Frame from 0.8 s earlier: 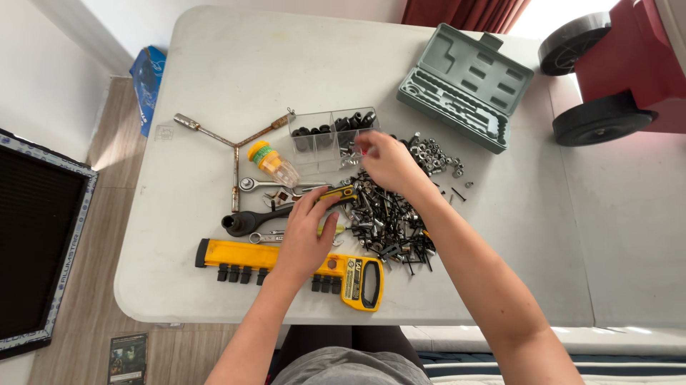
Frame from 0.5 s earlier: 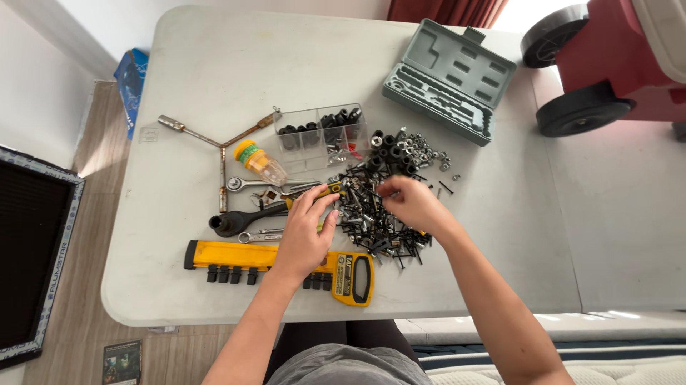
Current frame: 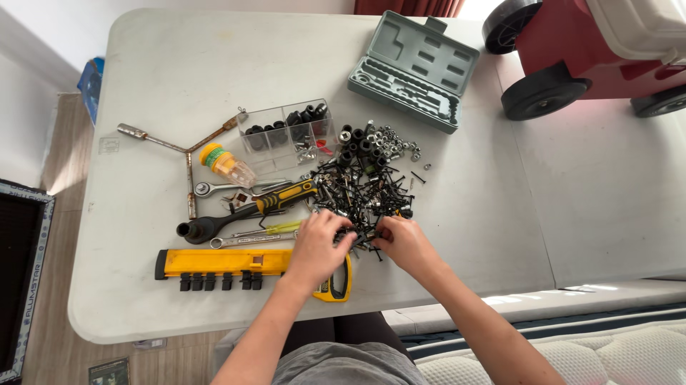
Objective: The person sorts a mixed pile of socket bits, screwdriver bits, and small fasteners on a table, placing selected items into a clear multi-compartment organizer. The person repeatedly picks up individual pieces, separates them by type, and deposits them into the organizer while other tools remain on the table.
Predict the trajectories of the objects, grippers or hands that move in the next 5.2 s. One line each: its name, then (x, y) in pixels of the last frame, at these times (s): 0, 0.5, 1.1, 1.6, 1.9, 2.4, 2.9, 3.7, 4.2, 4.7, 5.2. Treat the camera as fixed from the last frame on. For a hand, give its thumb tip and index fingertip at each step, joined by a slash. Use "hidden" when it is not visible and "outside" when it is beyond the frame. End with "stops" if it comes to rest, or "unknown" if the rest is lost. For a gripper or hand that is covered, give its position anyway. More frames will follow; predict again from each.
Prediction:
silver metal bit: hidden hidden hidden (396, 226) (392, 224) (386, 211) (319, 138) hidden hidden hidden hidden
left hand: (354, 238)/(349, 227) (361, 245)/(360, 228) (363, 225)/(359, 210) stops
right hand: (375, 242)/(380, 232) (382, 238)/(377, 225) (394, 204)/(394, 197) (399, 233)/(405, 230) (392, 231)/(398, 226) (397, 203)/(394, 211) (325, 126)/(330, 137) (326, 134)/(312, 124) (418, 192)/(413, 185) (410, 216)/(412, 203) (420, 212)/(414, 200)

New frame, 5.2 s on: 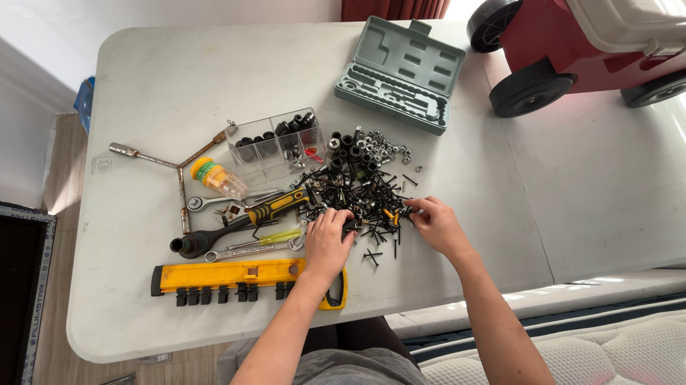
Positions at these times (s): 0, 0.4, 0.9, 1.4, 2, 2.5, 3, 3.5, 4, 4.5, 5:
small silver nut: hidden (424, 200) (411, 214) (412, 206) (422, 172) (415, 160) stops
small silver fastener: hidden hidden hidden hidden hidden hidden hidden hidden hidden (367, 206) (291, 161)
left hand: (355, 234)/(351, 219) (355, 235)/(351, 219) (355, 235)/(350, 219) (356, 234)/(351, 220) (356, 225)/(351, 212) (357, 212)/(355, 202) (368, 213)/(369, 201) (377, 221)/(376, 215) (372, 219)/(371, 213) (351, 221)/(350, 213) (294, 222)/(293, 216)
right hand: (412, 216)/(405, 204) (431, 205)/(425, 203) (407, 221)/(408, 212) (418, 206)/(416, 210) (421, 176)/(425, 173) (414, 165)/(422, 157) (402, 224)/(400, 218) (391, 226)/(393, 211) (390, 232)/(393, 216) (370, 208)/(375, 189) (290, 163)/(293, 142)

